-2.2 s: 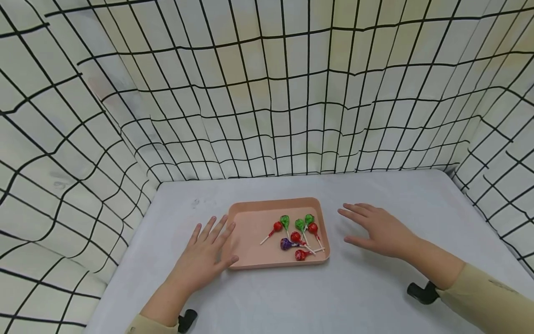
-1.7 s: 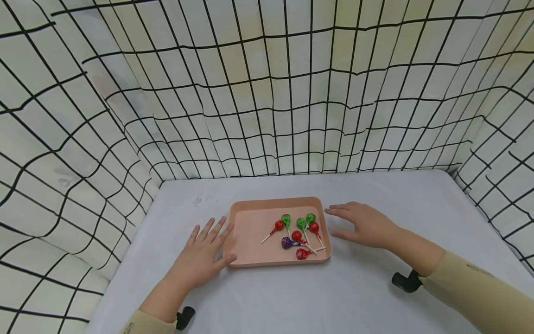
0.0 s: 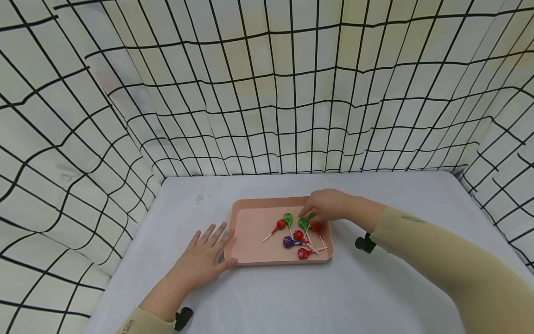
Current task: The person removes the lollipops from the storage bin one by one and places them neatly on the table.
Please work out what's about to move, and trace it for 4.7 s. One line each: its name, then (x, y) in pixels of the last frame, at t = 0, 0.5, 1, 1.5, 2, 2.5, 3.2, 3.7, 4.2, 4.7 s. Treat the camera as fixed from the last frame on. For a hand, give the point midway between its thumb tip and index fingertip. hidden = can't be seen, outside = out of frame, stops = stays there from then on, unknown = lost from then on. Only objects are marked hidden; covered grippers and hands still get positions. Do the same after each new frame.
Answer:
green lollipop: (304, 225) (303, 225) (303, 224) (305, 218) (311, 209) (331, 202) (342, 212) (341, 221) stops
right hand: (293, 222) (289, 224) (290, 225) (292, 217) (299, 207) (318, 202) (330, 213) (328, 222) (328, 216) (327, 210)

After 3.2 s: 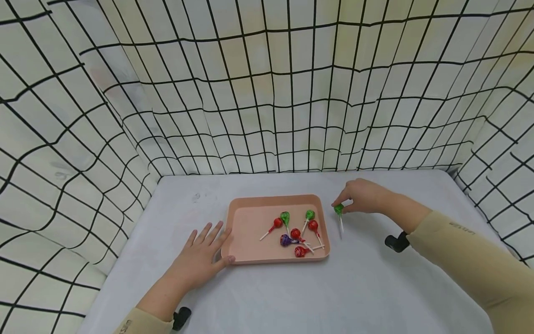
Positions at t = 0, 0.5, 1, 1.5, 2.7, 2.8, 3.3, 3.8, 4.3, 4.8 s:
green lollipop: (310, 216) (310, 216) (310, 216) (310, 216) (310, 216) (308, 216) (309, 215) (308, 213) (309, 207) (325, 204)
right hand: (327, 211) (325, 220) (325, 214) (324, 209) (296, 213) (296, 215) (296, 217) (296, 215) (296, 208) (313, 204)

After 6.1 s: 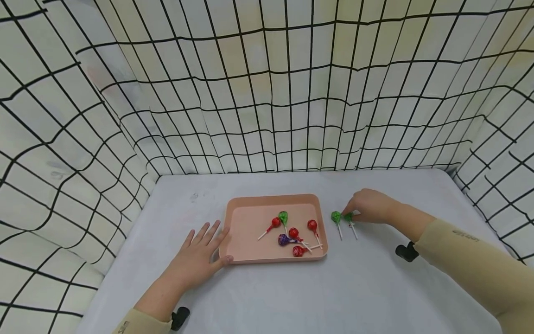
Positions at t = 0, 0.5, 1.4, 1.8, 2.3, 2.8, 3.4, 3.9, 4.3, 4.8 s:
right hand: (336, 219) (339, 214) (336, 215) (333, 215) (333, 212) (333, 210) (320, 209) (302, 211) (298, 218) (299, 227)

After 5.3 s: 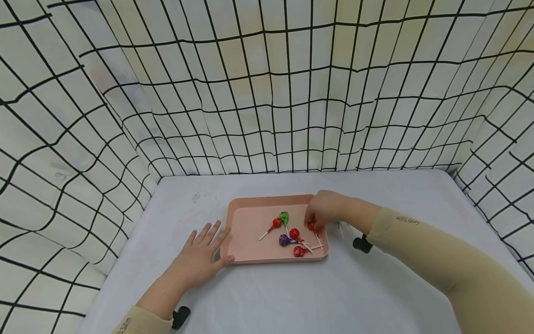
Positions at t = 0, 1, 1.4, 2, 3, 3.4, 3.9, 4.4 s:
red lollipop: (313, 227) (311, 219) (314, 211) (332, 203) (359, 211) (357, 214) stops
right hand: (299, 228) (296, 218) (301, 211) (318, 203) (346, 209) (344, 211) stops

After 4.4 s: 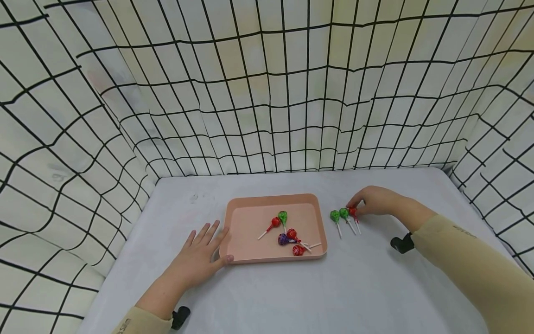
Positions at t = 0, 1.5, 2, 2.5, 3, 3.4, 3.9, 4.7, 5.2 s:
right hand: (339, 211) (318, 206) (295, 216) (288, 232) (286, 250) (286, 253) (284, 246) stops

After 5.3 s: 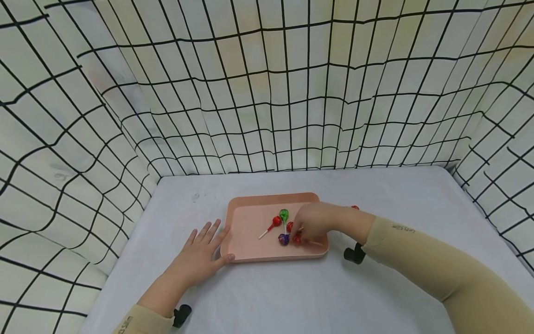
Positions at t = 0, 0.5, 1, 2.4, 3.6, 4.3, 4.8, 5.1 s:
red patterned lollipop: (298, 240) (300, 228) (315, 212) (367, 209) (364, 211) stops
right hand: (287, 240) (289, 228) (302, 213) (352, 207) (352, 206) (351, 207) (348, 204) (340, 203)

